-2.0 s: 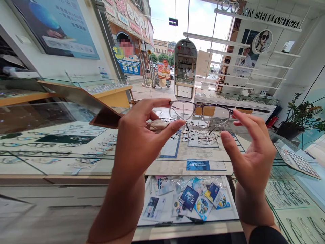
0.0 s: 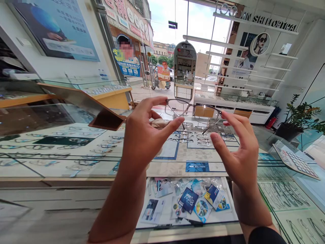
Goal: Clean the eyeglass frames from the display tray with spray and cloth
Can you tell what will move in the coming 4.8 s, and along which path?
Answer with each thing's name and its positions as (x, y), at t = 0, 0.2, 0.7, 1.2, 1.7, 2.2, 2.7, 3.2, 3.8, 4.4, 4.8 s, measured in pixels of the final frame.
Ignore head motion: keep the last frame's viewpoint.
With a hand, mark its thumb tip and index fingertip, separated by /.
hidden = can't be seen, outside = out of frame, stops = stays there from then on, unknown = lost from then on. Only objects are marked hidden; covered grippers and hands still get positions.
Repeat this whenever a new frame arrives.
beige cleaning cloth: (159, 123) (159, 123) (159, 123) (159, 123) (159, 123) (158, 121) (168, 122) (166, 127) (169, 124) stops
left hand: (181, 118)/(168, 99) (181, 117)/(167, 98) (182, 117)/(167, 98) (182, 117)/(167, 98) (181, 116)/(168, 98) (184, 114)/(163, 93) (194, 122)/(169, 98) (188, 118)/(172, 101) (193, 121)/(172, 98) (193, 122)/(173, 98) (193, 123)/(173, 101)
right hand: (214, 134)/(218, 112) (213, 134)/(217, 112) (213, 134)/(217, 111) (213, 134)/(217, 111) (212, 134)/(217, 108) (216, 128)/(222, 106) (229, 118)/(225, 111) (229, 117)/(221, 110) (229, 116)/(223, 114) (226, 117)/(223, 115) (226, 116)/(224, 115)

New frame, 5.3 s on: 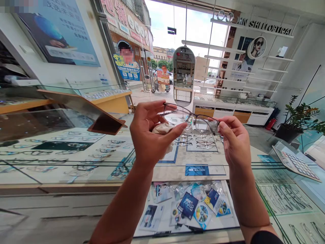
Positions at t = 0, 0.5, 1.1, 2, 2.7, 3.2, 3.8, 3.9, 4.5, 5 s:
dark and clear rimmed eyeglasses: (192, 119) (200, 129) (193, 132) (216, 112) (220, 129) (218, 131) (215, 132) (215, 132) hidden hidden
thin dark rimmed eyeglasses: hidden hidden hidden hidden hidden hidden (225, 133) (224, 132) (220, 130) (215, 118)
beige cleaning cloth: (162, 130) (175, 152) (179, 159) (178, 169) (179, 170) (177, 172) (176, 172) (176, 173) (177, 173) (179, 170)
left hand: (188, 123)/(165, 105) (190, 123)/(188, 116) (195, 128)/(197, 134) (193, 148)/(188, 152) (192, 152)/(187, 155) (191, 152)/(187, 157) (191, 152)/(187, 157) (191, 152)/(187, 157) (191, 152)/(188, 157) (194, 150)/(189, 154)
right hand: (219, 122)/(218, 122) (202, 136)/(201, 117) (195, 141)/(193, 129) (213, 120)/(216, 118) (221, 130)/(222, 128) (222, 134)/(222, 131) (224, 134)/(222, 131) (224, 133)/(222, 132) (223, 129)/(220, 130) (217, 119)/(214, 118)

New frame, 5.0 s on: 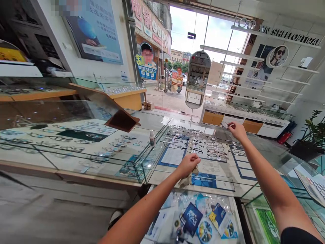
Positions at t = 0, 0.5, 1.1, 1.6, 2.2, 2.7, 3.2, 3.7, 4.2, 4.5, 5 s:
thin dark rimmed eyeglasses: (227, 127) (203, 157) (200, 164) (198, 164) (203, 164) (202, 159) (205, 160) (221, 149) (220, 150) stops
beige cleaning cloth: (186, 178) (188, 185) (193, 187) (192, 184) (194, 183) (191, 161) (198, 173) (199, 171) (188, 163) (189, 165) (189, 165)
left hand: (203, 159)/(197, 162) (200, 153)/(197, 157) (200, 157)/(198, 159) (201, 160)/(196, 160) (201, 158)/(196, 160) (187, 148)/(187, 145) (200, 162)/(200, 161) (191, 154)/(192, 146) (191, 157)/(191, 152) (165, 139)/(160, 133) (161, 139)/(156, 133)
right hand: (229, 128)/(226, 126) (209, 156)/(204, 155) (203, 163)/(197, 159) (202, 162)/(199, 161) (204, 161)/(205, 163) (207, 161)/(209, 161) (212, 158)/(212, 156) (223, 150)/(222, 149) stops

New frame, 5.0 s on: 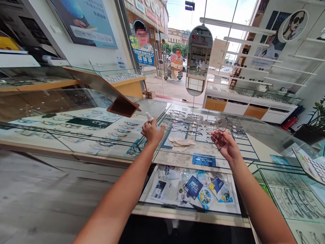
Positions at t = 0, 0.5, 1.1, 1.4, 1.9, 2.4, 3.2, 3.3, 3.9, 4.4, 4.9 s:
thin dark rimmed eyeglasses: (219, 133) (213, 138) (207, 141) (205, 143) (201, 149) (199, 149) (205, 142) stops
small white spray bottle: (151, 121) (180, 123) (191, 137) (191, 137) (192, 139) (191, 139) (185, 131) (172, 125) (154, 126) stops
left hand: (162, 124)/(157, 118) (178, 128)/(175, 123) (187, 125)/(189, 138) (189, 129)/(189, 138) (188, 129)/(189, 143) (194, 134)/(188, 142) (185, 128)/(183, 132) (175, 123)/(173, 125) (157, 128)/(154, 123) (158, 127)/(148, 121) (188, 142)/(187, 141)
right hand: (223, 132)/(221, 132) (215, 134)/(216, 136) (207, 138)/(210, 140) (205, 139)/(207, 141) (198, 144)/(201, 146) (197, 145)/(200, 147) (206, 138)/(208, 141) stops

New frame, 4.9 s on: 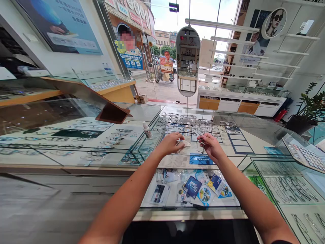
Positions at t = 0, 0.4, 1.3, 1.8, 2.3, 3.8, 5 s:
beige cleaning cloth: (182, 144) (181, 144) (191, 148) (191, 147) (195, 151) stops
left hand: (183, 143)/(182, 141) (185, 141)/(184, 142) (194, 136)/(193, 141) (191, 134)/(193, 137) (196, 141)/(198, 144) (195, 140)/(193, 138) (193, 143)/(192, 144)

